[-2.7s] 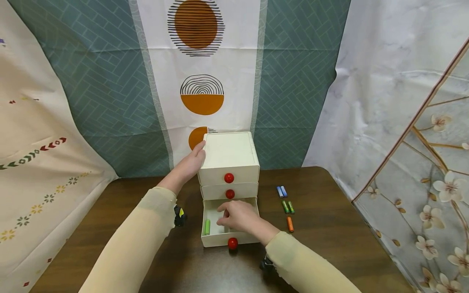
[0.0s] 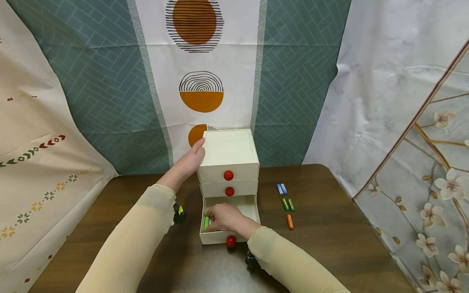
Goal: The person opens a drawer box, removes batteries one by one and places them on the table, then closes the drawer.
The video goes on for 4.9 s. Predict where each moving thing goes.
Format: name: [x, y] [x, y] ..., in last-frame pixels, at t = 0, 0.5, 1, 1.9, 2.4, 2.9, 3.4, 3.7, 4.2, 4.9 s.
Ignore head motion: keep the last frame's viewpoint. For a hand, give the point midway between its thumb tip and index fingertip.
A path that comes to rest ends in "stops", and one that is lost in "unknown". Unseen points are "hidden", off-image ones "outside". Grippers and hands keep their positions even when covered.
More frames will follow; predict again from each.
light green battery: [207, 223] [207, 223] [208, 221] [217, 218] [223, 216] [231, 214] [242, 213] [253, 211] [271, 210] [289, 211]
right hand: [204, 228] [205, 228] [210, 227] [215, 221] [221, 219] [230, 217] [241, 215] [252, 214] [269, 212] [286, 212]

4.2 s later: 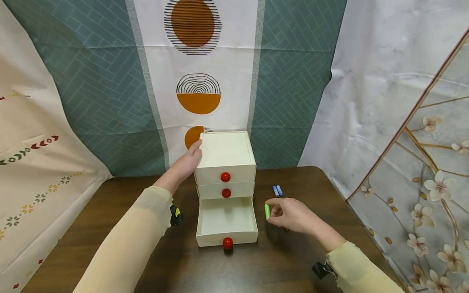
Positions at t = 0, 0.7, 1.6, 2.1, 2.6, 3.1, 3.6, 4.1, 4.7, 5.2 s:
light green battery: [267, 212] [285, 212] [294, 220] stops
right hand: [266, 213] [282, 214] [291, 222] [291, 225] [290, 225] [291, 223] [282, 217] [267, 219] [251, 230] [240, 240]

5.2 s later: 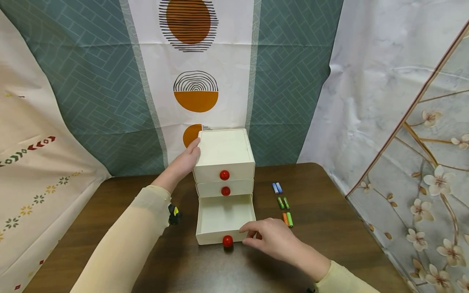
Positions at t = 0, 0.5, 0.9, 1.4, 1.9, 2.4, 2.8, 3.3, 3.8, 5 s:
right hand: [240, 238] [231, 242] [226, 246] [225, 246] [226, 245] [225, 243] [225, 238] [225, 235] [226, 237] [229, 228]

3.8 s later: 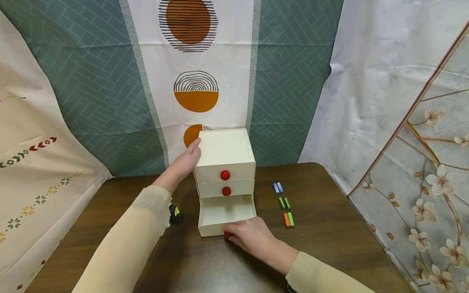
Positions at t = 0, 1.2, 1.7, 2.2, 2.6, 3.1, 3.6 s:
white drawer with red knob: [227, 218] [228, 215] [227, 209] [227, 205] stops
right hand: [226, 237] [229, 228] [226, 218] [223, 209] [223, 207] [223, 206] unknown

